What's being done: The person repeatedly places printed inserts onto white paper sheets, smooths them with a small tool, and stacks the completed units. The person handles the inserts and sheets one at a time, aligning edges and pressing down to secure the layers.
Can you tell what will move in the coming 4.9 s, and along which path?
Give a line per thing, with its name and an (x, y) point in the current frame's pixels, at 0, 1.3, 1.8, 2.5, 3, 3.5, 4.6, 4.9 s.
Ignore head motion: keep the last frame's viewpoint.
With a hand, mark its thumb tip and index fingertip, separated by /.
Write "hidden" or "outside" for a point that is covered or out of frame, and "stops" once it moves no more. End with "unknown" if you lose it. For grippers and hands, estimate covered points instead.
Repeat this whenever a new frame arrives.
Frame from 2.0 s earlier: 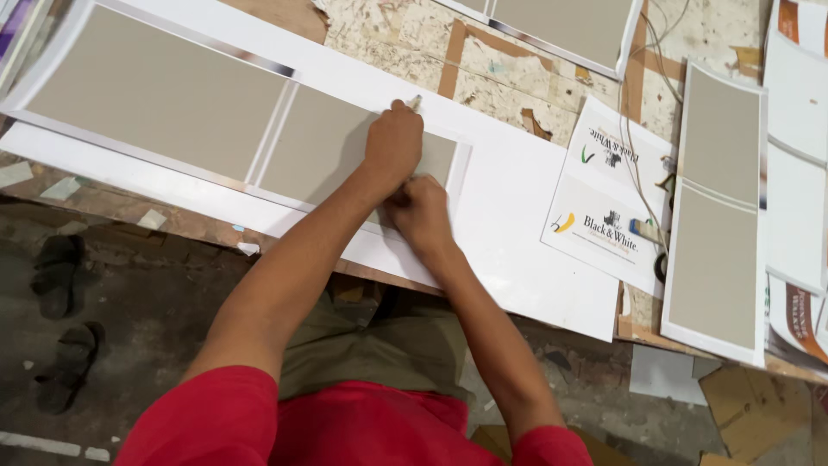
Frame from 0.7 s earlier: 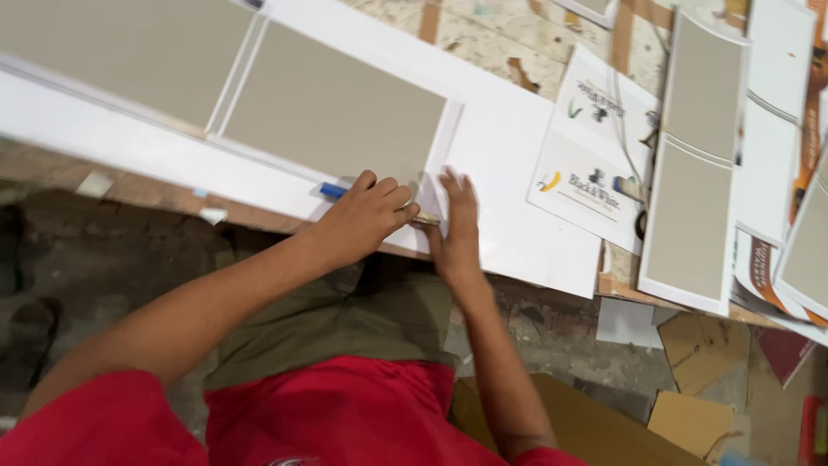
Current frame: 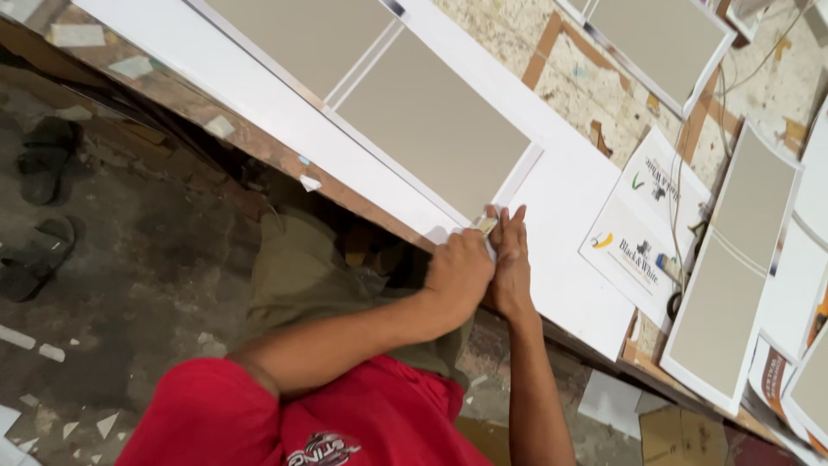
blue-handled smoothing tool: (476, 236) hidden outside outside outside outside (380, 135) (439, 149)
printed cover with two grey boards: (365, 65) outside outside hidden hidden hidden hidden hidden
printed cover with two grey boards: (627, 32) (627, 32) (627, 32) outside (572, 24) (507, 40) (402, 80) (407, 80)
left hand: (463, 254)/(463, 242) outside outside (248, 1)/outside outside (249, 5)/outside (411, 167)/(432, 155) (449, 188)/(461, 192)
right hand: (510, 250)/(507, 202) (433, 161)/(475, 132) (421, 170)/(445, 141) (700, 108)/(692, 119) (668, 113)/(675, 125) (583, 167)/(589, 168) (484, 174)/(494, 159) (487, 175)/(500, 160)

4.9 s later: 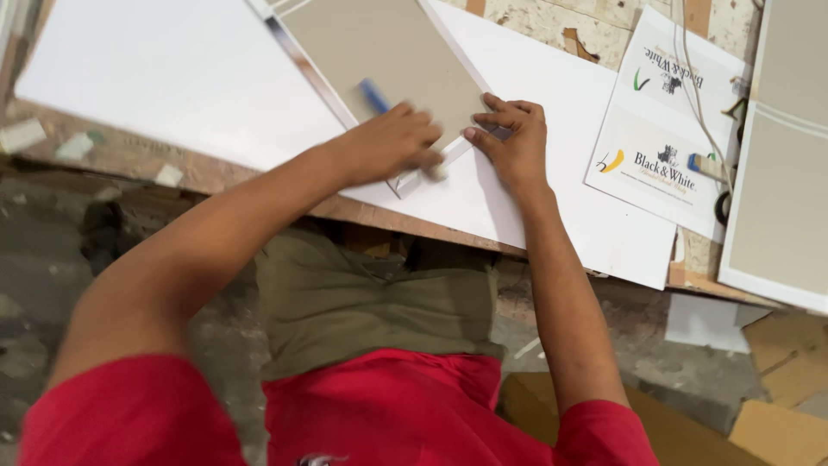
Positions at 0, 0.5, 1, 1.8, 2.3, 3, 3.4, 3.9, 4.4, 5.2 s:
blue-handled smoothing tool: (399, 127) (355, 140) (214, 102) (386, 56) (246, 94) (299, 85) outside (376, 35) (285, 7) outside
printed cover with two grey boards: (362, 58) (363, 47) outside outside outside (385, 48) (406, 57) (408, 107) (415, 129) (416, 121)
left hand: (422, 166)/(437, 165) (375, 177)/(401, 166) (254, 110)/(267, 74) (412, 63)/(427, 34) (281, 103)/(309, 69) (342, 97)/(358, 69) outside (398, 43)/(413, 12) outside (245, 65)/(230, 58)
right hand: (465, 137)/(475, 115) (464, 135)/(478, 115) (471, 188)/(499, 141) (469, 202)/(488, 195) (409, 169)/(434, 129) (423, 90)/(448, 53) (428, 121)/(448, 77) (443, 170)/(494, 124) (469, 172)/(490, 137) outside

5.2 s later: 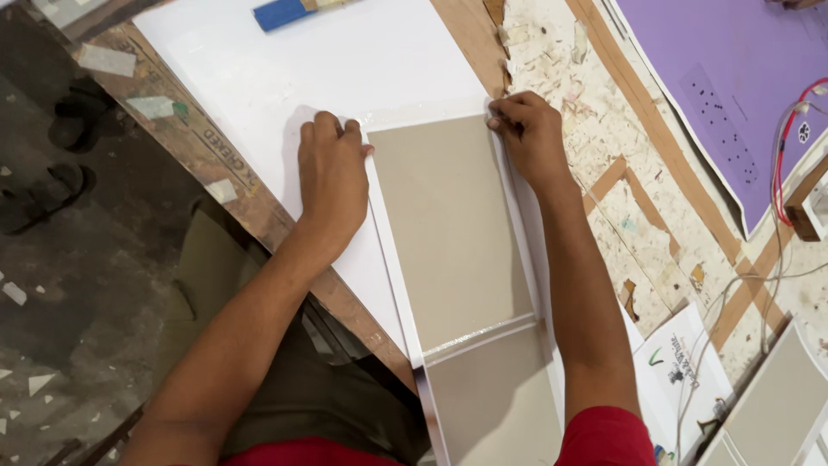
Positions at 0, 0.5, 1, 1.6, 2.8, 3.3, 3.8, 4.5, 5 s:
printed cover with two grey boards: (479, 339) (481, 341) (488, 343) (486, 359) (489, 346) (486, 346) (488, 342) (474, 369) (476, 366)
left hand: (361, 150)/(352, 131) (361, 151)/(354, 127) (371, 163)/(360, 147) (374, 173)/(350, 145) (365, 166)/(353, 110) (371, 161)/(360, 114) (368, 165)/(365, 115) (360, 184)/(332, 118) (374, 159)/(357, 139)
right hand: (490, 121)/(492, 111) (494, 119)/(492, 107) (489, 129)/(495, 118) (488, 154)/(508, 96) (484, 140)/(500, 119) (484, 141)/(503, 120) (483, 137)/(501, 116) (473, 166)/(503, 100) (485, 160)/(517, 114)

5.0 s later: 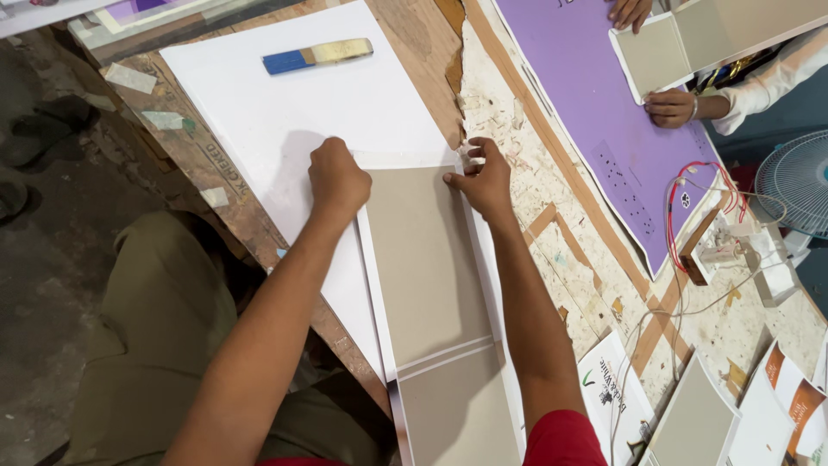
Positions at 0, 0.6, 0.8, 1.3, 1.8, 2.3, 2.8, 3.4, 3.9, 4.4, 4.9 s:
blue-handled smoothing tool: (318, 56) (318, 56) (318, 56) (318, 56) (318, 56) (318, 56) (318, 56) (318, 56) (302, 43) (342, 161) (325, 183)
printed cover with two grey boards: (446, 357) (439, 361) (442, 361) (445, 356) (449, 365) (445, 375) (441, 379) (403, 376) (462, 318) (474, 307) (477, 313)
left hand: (357, 171)/(343, 154) (342, 186)/(340, 160) (341, 187)/(343, 156) (327, 186)/(354, 163) (335, 220)/(350, 210) (353, 247)/(388, 203) (394, 204)/(393, 196) (355, 220)/(345, 181) (334, 68)/(333, 36) (347, 185)/(368, 184) (332, 200)/(353, 210)
right hand: (446, 179)/(469, 144) (440, 171)/(446, 137) (436, 170)/(430, 148) (432, 171)/(431, 163) (440, 189)/(435, 183) (467, 211)/(435, 191) (440, 217)/(429, 192) (413, 180)/(435, 173) (370, 207)/(407, 177) (403, 211)/(417, 183) (404, 210)/(431, 181)

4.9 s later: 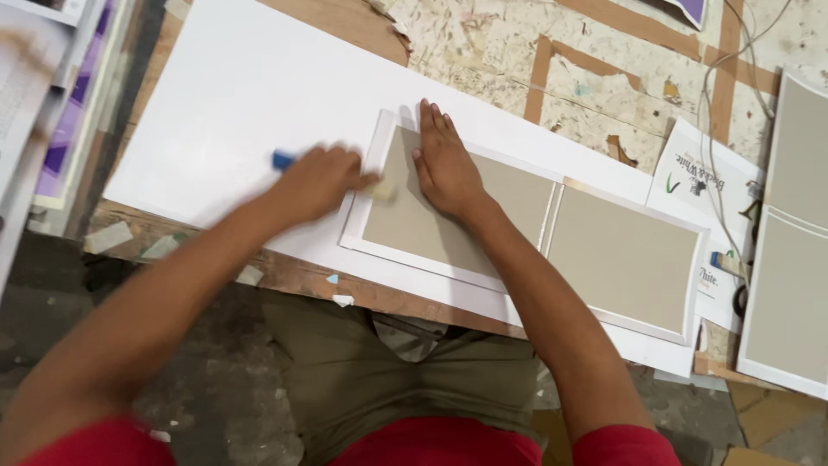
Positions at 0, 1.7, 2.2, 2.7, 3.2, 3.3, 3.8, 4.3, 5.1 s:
blue-handled smoothing tool: (334, 176) (369, 41) (391, 49) (343, 77) (208, 147) (222, 152) (263, 233) (273, 183) (166, 325)
printed cover with two grey boards: (550, 230) hidden outside stops
printed cover with two grey boards: hidden outside outside (606, 25) (543, 213) (526, 202) (503, 186) (471, 215) (441, 152)
right hand: (418, 153)/(426, 106) (504, 92)/(529, 96) (526, 46)/(557, 65) outside (327, 244)/(319, 211) (373, 190)/(367, 161) (378, 175)/(379, 135) (413, 238)/(410, 202) (414, 153)/(437, 122)

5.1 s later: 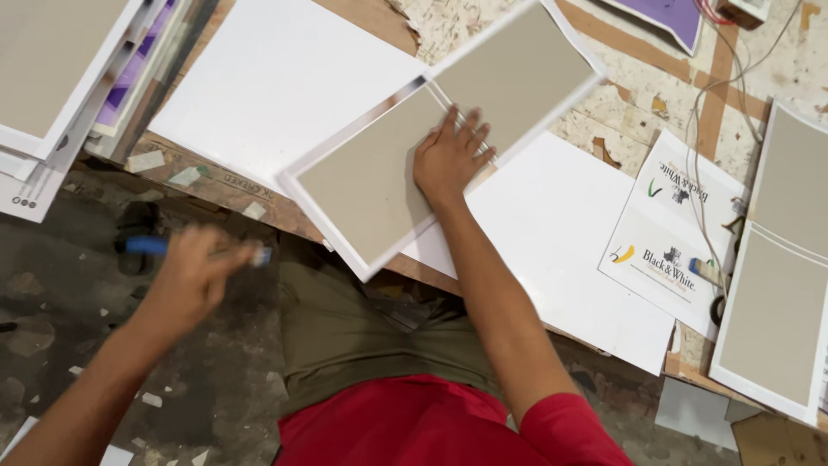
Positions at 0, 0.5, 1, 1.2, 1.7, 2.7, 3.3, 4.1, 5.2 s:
blue-handled smoothing tool: (197, 250) (276, 116) (238, 86) (263, 86) (340, 224) (378, 185) (469, 231) (288, 157) (506, 215)
printed cover with two grey boards: (455, 119) (462, 142) (416, 150) (422, 154) (403, 148) (377, 137) (394, 120) (389, 127) (405, 163)
left hand: (225, 262)/(263, 247) (301, 126)/(326, 127) (249, 66)/(250, 32) (281, 60)/(282, 41) (362, 208)/(354, 186) (411, 172)/(405, 157) (485, 232)/(503, 218) (323, 156)/(321, 137) (543, 230)/(555, 236)
right hand: (432, 132)/(455, 109) (424, 146)/(426, 109) (379, 139)/(408, 100) (388, 139)/(412, 104) (415, 183)/(420, 127) (476, 217)/(495, 188) (483, 263)/(519, 245) (473, 259)/(521, 243) (487, 299)/(507, 291)

